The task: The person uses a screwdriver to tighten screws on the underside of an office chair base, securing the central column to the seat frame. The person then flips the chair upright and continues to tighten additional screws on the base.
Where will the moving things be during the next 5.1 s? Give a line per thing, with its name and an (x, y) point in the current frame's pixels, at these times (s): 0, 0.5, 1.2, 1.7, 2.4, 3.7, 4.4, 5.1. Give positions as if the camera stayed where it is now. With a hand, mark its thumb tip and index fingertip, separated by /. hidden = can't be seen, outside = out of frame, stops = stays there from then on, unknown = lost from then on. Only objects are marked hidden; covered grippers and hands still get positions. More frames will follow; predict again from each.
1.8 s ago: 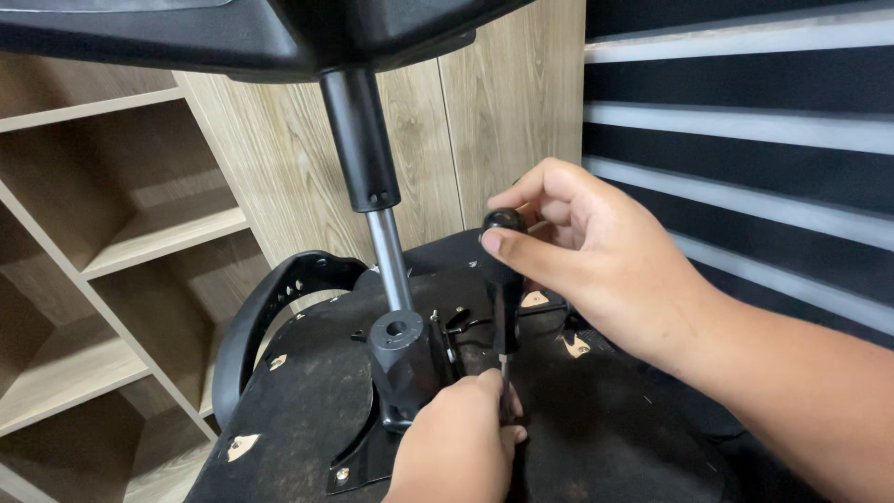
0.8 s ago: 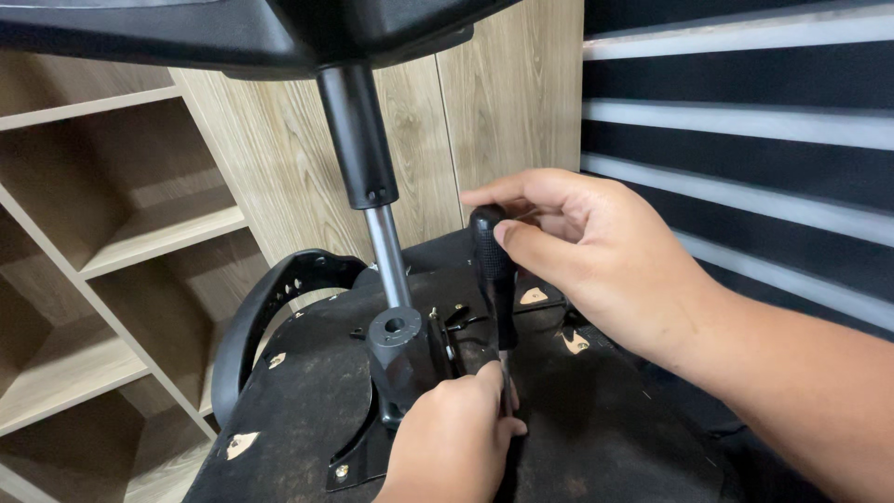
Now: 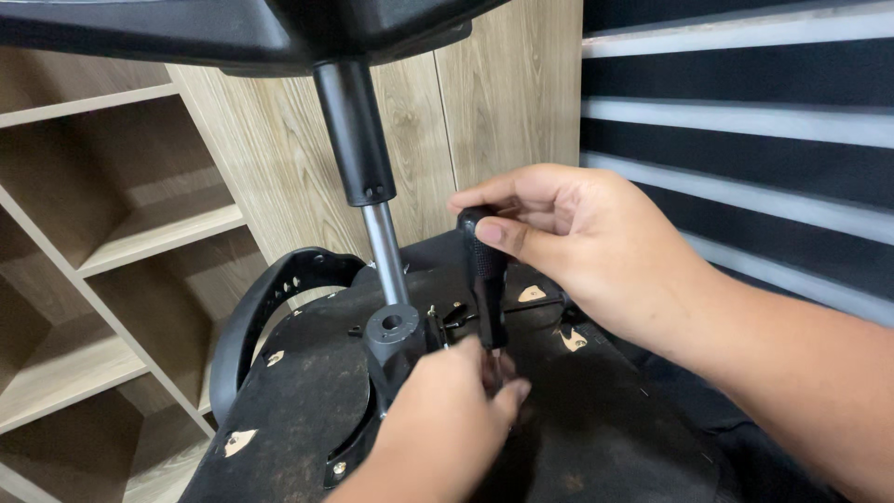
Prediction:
black-handled screwdriver: (489, 298) (483, 302) (476, 312) (467, 315) (475, 310) (468, 316) stops
left hand: (522, 392)/(496, 386) (507, 325)/(487, 280) (490, 347)/(474, 320) (481, 350)/(480, 318) (486, 351)/(479, 321) (481, 347)/(478, 318) stops
right hand: (477, 231)/(449, 207) (475, 243)/(454, 217) (464, 263)/(429, 229) (448, 278)/(424, 241) (463, 260)/(429, 223) (458, 259)/(421, 230) stops

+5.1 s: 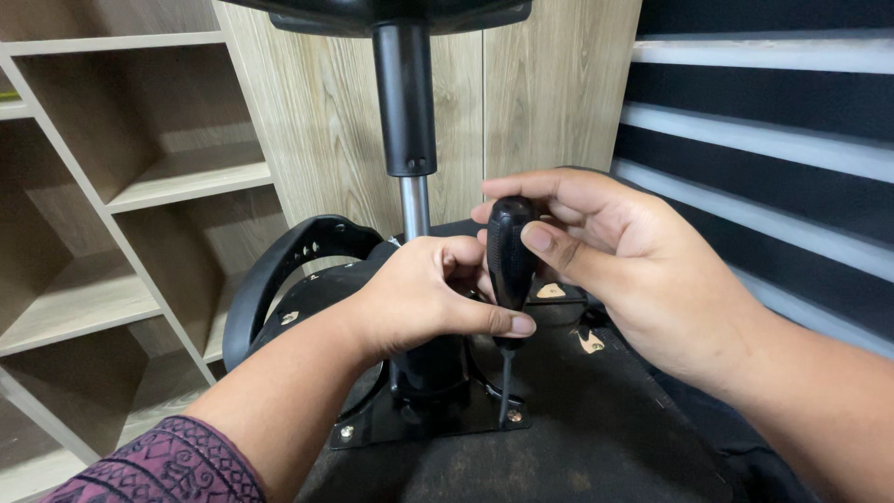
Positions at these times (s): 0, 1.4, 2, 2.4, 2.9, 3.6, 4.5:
right hand: (526, 233)/(481, 201) (519, 228)/(486, 193) (521, 230)/(484, 194) (524, 232)/(486, 196) (528, 240)/(491, 200) (534, 412)/(544, 361) (517, 431)/(534, 428)

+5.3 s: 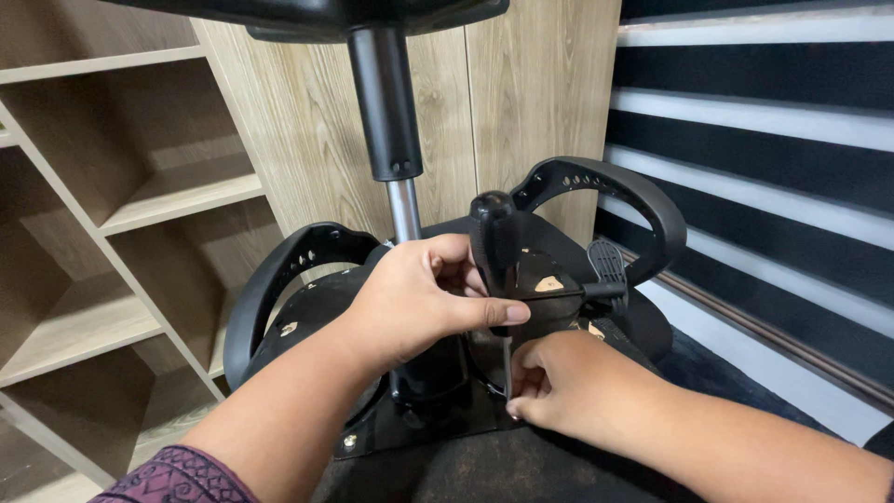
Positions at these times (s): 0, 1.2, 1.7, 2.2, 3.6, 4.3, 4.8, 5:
left hand: (517, 319)/(500, 293) (522, 322)/(491, 302) (527, 329)/(485, 312) (522, 322)/(502, 299) (521, 316)/(519, 298) (510, 305)/(523, 290) (512, 313)/(529, 299) (515, 308)/(528, 302)
right hand: (511, 411)/(518, 401) (503, 414)/(507, 404) (502, 409)/(508, 399) (504, 412)/(510, 401) (504, 415)/(517, 401) (502, 409)/(517, 398) (482, 389)/(510, 290) (496, 290)/(495, 170)

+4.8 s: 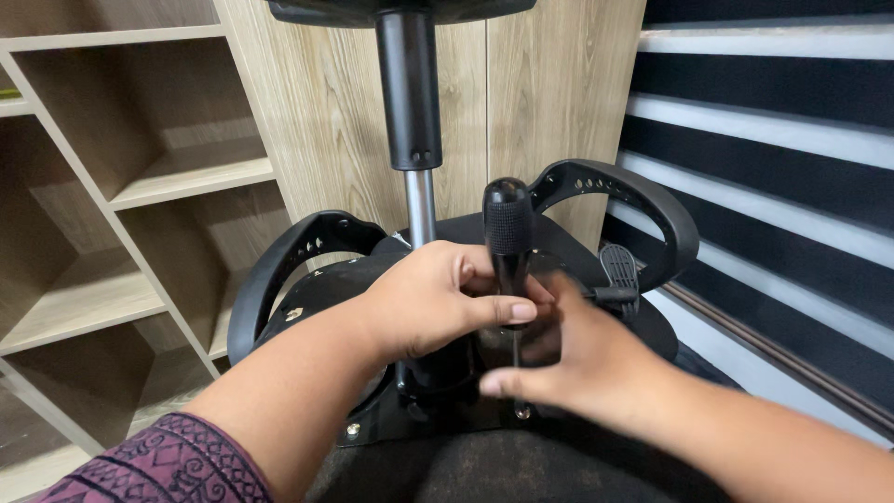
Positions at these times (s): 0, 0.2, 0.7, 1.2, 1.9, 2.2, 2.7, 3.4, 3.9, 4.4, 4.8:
black-handled screwdriver: (511, 275) (510, 272) (517, 282) (520, 295) (543, 283) (544, 278) (538, 280) (550, 274) (547, 270) (583, 275) (618, 261)
left hand: (527, 311)/(544, 299) (529, 306)/(542, 301) (531, 324)/(549, 320) (517, 358)/(537, 335) (440, 360)/(436, 263) (379, 409)/(360, 341) (367, 401)/(377, 358) (391, 398)/(362, 336) (427, 370)/(408, 310) (433, 377)/(424, 320) (439, 378)/(429, 325)
right hand: (491, 386)/(523, 289) (516, 286)/(520, 164) (531, 227)/(491, 185) (501, 262)/(527, 208) (532, 233)/(532, 194) (536, 230)/(539, 190) (521, 235)/(529, 197) (523, 269)/(547, 174) (501, 341)/(511, 328) (514, 340)/(497, 374) (552, 323)/(529, 348)

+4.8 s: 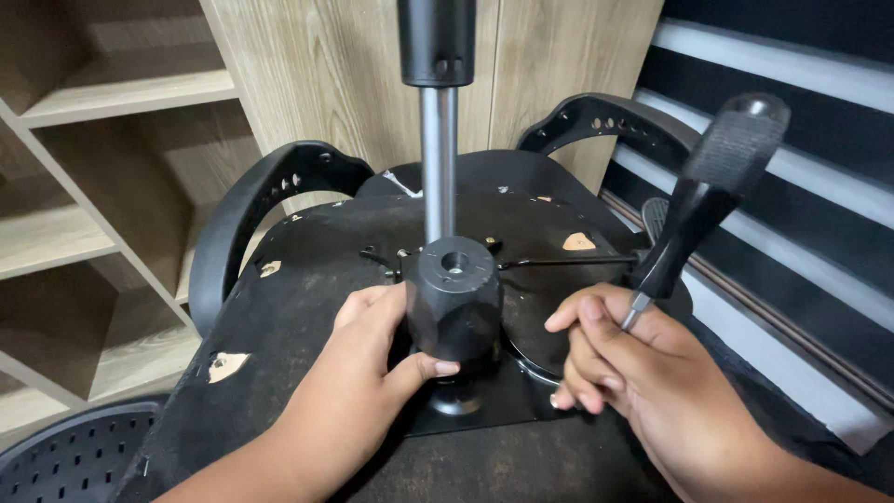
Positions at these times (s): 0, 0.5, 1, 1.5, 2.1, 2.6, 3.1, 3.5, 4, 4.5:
black-handled screwdriver: (684, 231) (582, 227) (770, 158) (774, 190) (761, 288) (887, 260) outside (832, 307) hidden hidden
left hand: (448, 369)/(433, 301) (449, 365)/(431, 300) (403, 340)/(436, 296) (395, 307)/(421, 290) (385, 290)/(405, 277) outside/(650, 455) outside/(803, 451) outside/(864, 475) outside/(798, 422) outside/(680, 374)
right hand: (589, 304)/(557, 332) (592, 292)/(575, 311) (761, 196)/(709, 219) (740, 201)/(711, 211) (676, 274)/(655, 288) (791, 261)/(728, 298) outside/(833, 336) outside/(865, 328) (848, 313)/(803, 350) (735, 435)/(710, 394)

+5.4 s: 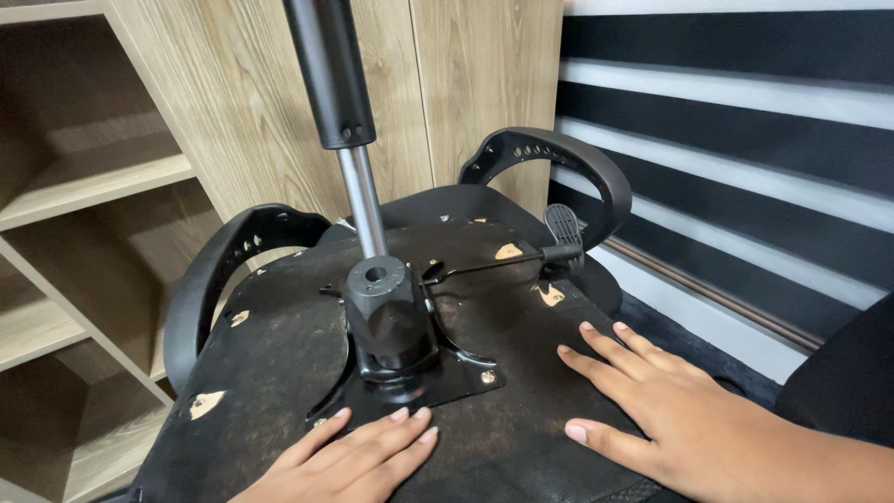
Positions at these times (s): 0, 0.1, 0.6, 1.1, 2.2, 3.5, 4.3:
left hand: (390, 498)/(424, 442) (380, 492)/(407, 441) (328, 473)/(279, 417) (308, 451)/(237, 385) (367, 439)/(317, 372) (315, 356)/(270, 318) (331, 316)/(290, 295)
right hand: (583, 435)/(574, 358) (578, 434)/(573, 360) (578, 431)/(569, 357) (566, 421)/(562, 345) (501, 423)/(515, 331) (400, 384)/(419, 316) (409, 383)/(415, 315)

